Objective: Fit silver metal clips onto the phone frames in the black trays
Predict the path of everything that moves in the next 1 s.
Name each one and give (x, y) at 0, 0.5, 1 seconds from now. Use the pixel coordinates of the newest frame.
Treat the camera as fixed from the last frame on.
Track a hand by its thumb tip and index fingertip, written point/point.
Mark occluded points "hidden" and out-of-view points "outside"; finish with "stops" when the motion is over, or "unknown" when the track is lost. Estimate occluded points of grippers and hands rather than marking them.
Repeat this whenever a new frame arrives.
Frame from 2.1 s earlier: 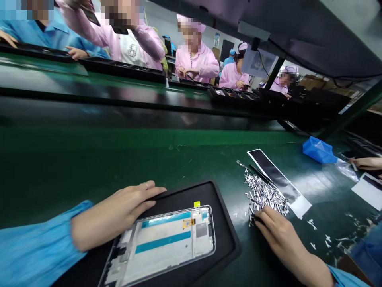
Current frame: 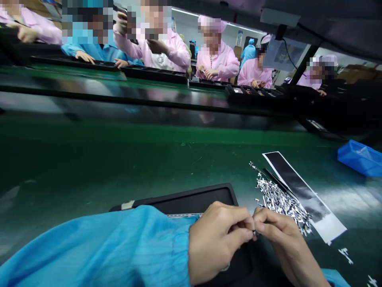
small silver metal clip: (254, 232) (199, 197) (204, 212)
left hand: (252, 232)/(252, 242) (193, 198)/(193, 206) (202, 212)/(199, 219)

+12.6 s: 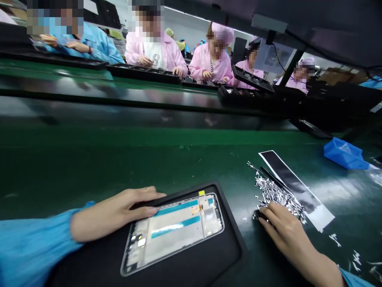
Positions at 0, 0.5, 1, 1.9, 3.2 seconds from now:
small silver metal clip: hidden hidden (260, 196) (264, 196) (259, 207)
right hand: (263, 220)/(259, 217) (261, 196)/(259, 198) (263, 197)/(263, 201) (268, 200)/(264, 205) (267, 203)/(265, 215)

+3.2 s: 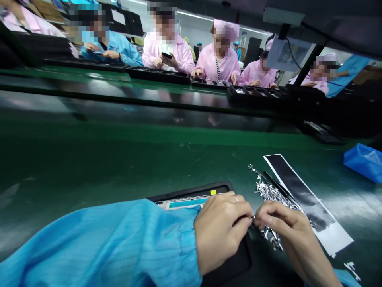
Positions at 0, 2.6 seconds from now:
small silver metal clip: (253, 218) (216, 201)
left hand: (250, 218)/(252, 228) (211, 202)/(209, 209)
right hand: (263, 215)/(260, 227) (234, 237)/(221, 230)

